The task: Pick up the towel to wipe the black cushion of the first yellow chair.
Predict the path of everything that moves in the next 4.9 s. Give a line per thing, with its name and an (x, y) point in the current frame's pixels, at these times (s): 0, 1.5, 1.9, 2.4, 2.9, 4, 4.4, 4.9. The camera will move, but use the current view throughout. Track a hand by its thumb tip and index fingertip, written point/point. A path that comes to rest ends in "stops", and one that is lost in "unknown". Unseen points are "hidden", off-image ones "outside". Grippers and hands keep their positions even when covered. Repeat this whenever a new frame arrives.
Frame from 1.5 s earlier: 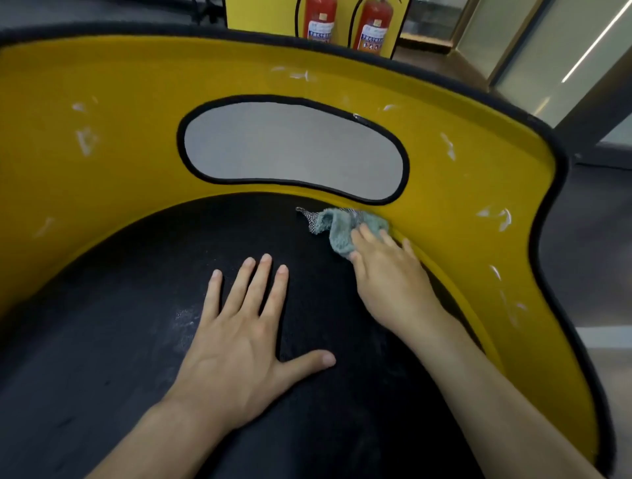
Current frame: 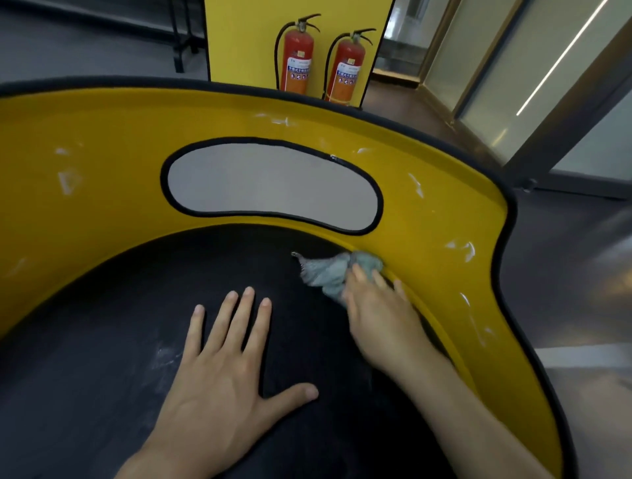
gray-green towel: (341, 273) (353, 281) (331, 310) (367, 311) (354, 297) (349, 295) (344, 271) (346, 264)
left hand: (310, 386)/(262, 314) (308, 387)/(263, 314) (307, 386)/(263, 309) (308, 388)/(264, 309) (308, 389)/(259, 321) (314, 381)/(266, 307) (315, 384)/(266, 292) (313, 383)/(268, 293)
right hand: (347, 287)/(346, 263) (359, 299)/(360, 278) (335, 370)/(341, 344) (379, 347)/(376, 310) (358, 331)/(359, 323) (359, 329)/(362, 290) (347, 295)/(352, 265) (347, 283)/(353, 256)

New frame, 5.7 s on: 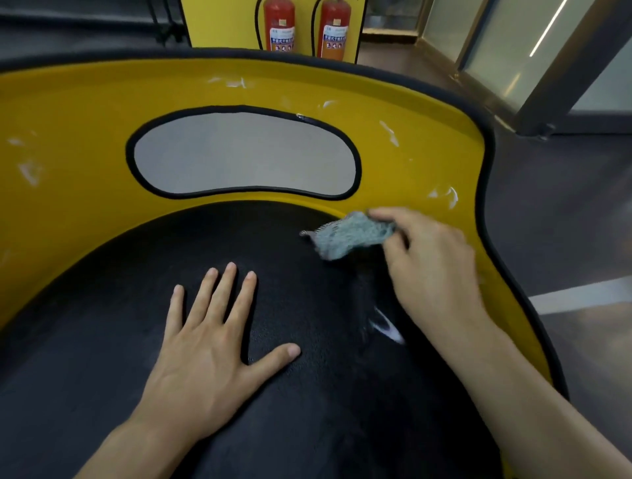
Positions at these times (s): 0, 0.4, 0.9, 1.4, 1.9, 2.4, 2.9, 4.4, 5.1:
gray-green towel: (353, 234) (354, 259) (373, 292) (375, 298) (373, 300) (363, 274) (348, 240) (364, 322) (381, 345)
left hand: (292, 343)/(250, 266) (293, 344)/(248, 265) (290, 343)/(247, 269) (344, 377)/(303, 283) (370, 385)/(323, 285) (371, 390)/(320, 287) (371, 387)/(320, 289) stops
right hand: (395, 228)/(372, 204) (347, 279)/(351, 237) (371, 318)/(367, 273) (371, 321)/(368, 278) (367, 332)/(369, 289) (356, 300)/(361, 257) (339, 260)/(345, 226) (362, 369)/(360, 314) (383, 397)/(374, 351)

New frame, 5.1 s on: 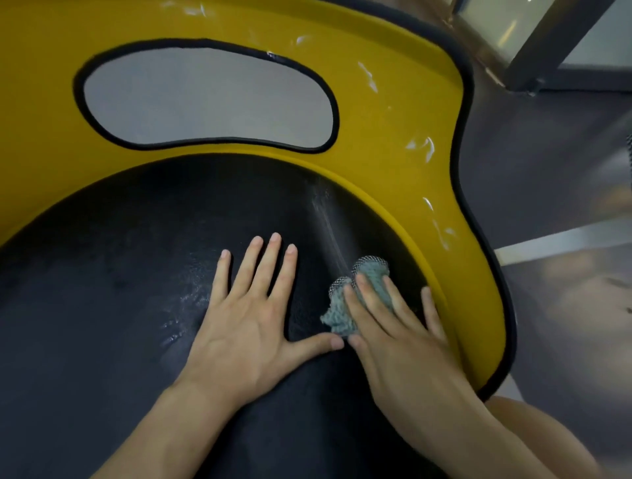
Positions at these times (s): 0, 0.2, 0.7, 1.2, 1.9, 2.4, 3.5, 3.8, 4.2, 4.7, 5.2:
gray-green towel: (354, 294) (334, 234) (345, 276) (364, 320) (365, 343) (347, 305) (342, 216) (361, 358) (328, 223) (330, 228) (364, 358)
left hand: (342, 334)/(291, 241) (341, 333)/(292, 243) (340, 334)/(292, 244) (334, 329)/(289, 248) (309, 314)/(285, 257) (306, 314)/(285, 258) (305, 313)/(285, 255) (304, 312)/(284, 257) (304, 313)/(283, 257) (305, 312)/(286, 255) (302, 322)/(280, 269)
right hand: (354, 340)/(348, 301) (330, 258)/(330, 216) (345, 305)/(335, 265) (362, 369)/(355, 322) (362, 397)/(356, 349) (343, 351)/(338, 306) (334, 238)/(339, 202) (361, 414)/(357, 358) (320, 249)/(324, 212) (327, 251)/(325, 212) (369, 404)/(358, 353)

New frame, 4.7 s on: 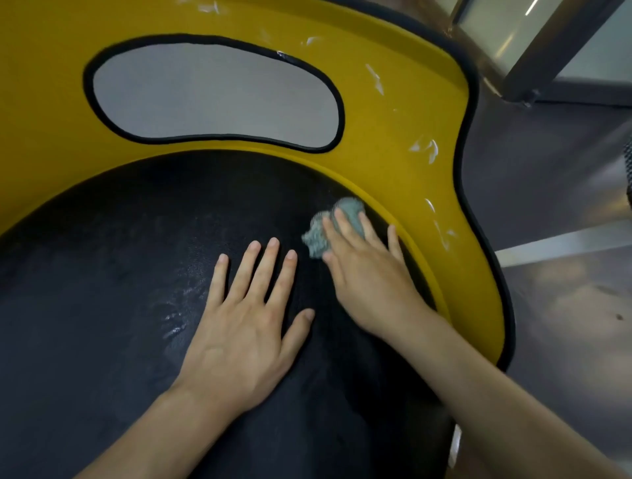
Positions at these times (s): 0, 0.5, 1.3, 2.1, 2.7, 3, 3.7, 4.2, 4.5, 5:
gray-green towel: (333, 226) (364, 356) (342, 282) (364, 345) (369, 327) (371, 325) (340, 310) (359, 329) (331, 247) (343, 272)
left hand: (307, 308)/(289, 252) (304, 318)/(283, 266) (302, 323)/(280, 268) (313, 345)/(278, 280) (309, 335)/(247, 278) (353, 368)/(302, 288) (347, 346)/(304, 278) (352, 353)/(295, 274) (348, 355)/(291, 279) (347, 353)/(289, 280)
right hand: (329, 249)/(328, 211) (368, 400)/(358, 351) (344, 297)/(333, 271) (367, 365)/(357, 320) (369, 334)/(368, 272) (389, 341)/(368, 297) (364, 326)/(345, 286) (383, 367)/(372, 317) (350, 266)/(339, 218) (350, 272)/(359, 227)

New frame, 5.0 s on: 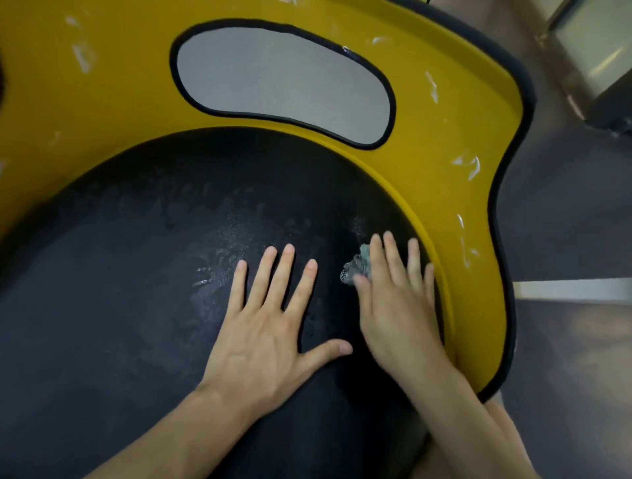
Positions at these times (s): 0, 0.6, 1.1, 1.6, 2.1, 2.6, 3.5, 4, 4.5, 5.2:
gray-green towel: (359, 266) (346, 244) (351, 295) (345, 191) (358, 302) (341, 292) (383, 227) (348, 250) (289, 219) (310, 212)
left hand: (346, 339)/(308, 262) (344, 337)/(309, 263) (347, 341)/(309, 261) (347, 336)/(306, 257) (316, 309)/(302, 259) (314, 310)/(301, 261) (314, 311)/(300, 263) (313, 312)/(295, 264) (312, 312)/(284, 265) (312, 312)/(287, 264)
right hand: (366, 267)/(384, 228) (356, 261)/(354, 211) (365, 315)/(361, 265) (359, 214)/(358, 169) (373, 324)/(370, 262) (351, 307)/(358, 245) (396, 240)/(408, 206) (369, 266)/(370, 212) (313, 230)/(305, 179) (327, 190)/(325, 170)

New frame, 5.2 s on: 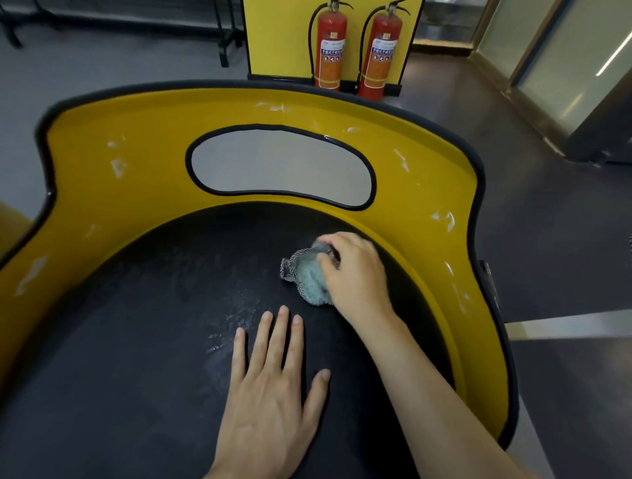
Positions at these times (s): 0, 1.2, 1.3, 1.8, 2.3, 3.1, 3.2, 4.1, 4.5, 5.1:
gray-green towel: (310, 273) (328, 237) (325, 238) (321, 235) (340, 229) (105, 255) (103, 257) (14, 282) (1, 320) (13, 305)
left hand: (320, 371)/(292, 323) (225, 309)/(214, 250) (223, 307)/(212, 248) (225, 301)/(217, 248) (180, 314)/(174, 254) (113, 375)/(95, 304) (95, 382)/(89, 307) outside outside (9, 407)/outside
right hand: (323, 251)/(320, 234) (332, 257)/(334, 225) (321, 255)/(330, 224) (321, 260)/(329, 219) (344, 244)/(353, 216) (110, 251)/(115, 226) (108, 253)/(111, 229) outside/(19, 250) outside/(8, 281) outside/(18, 270)

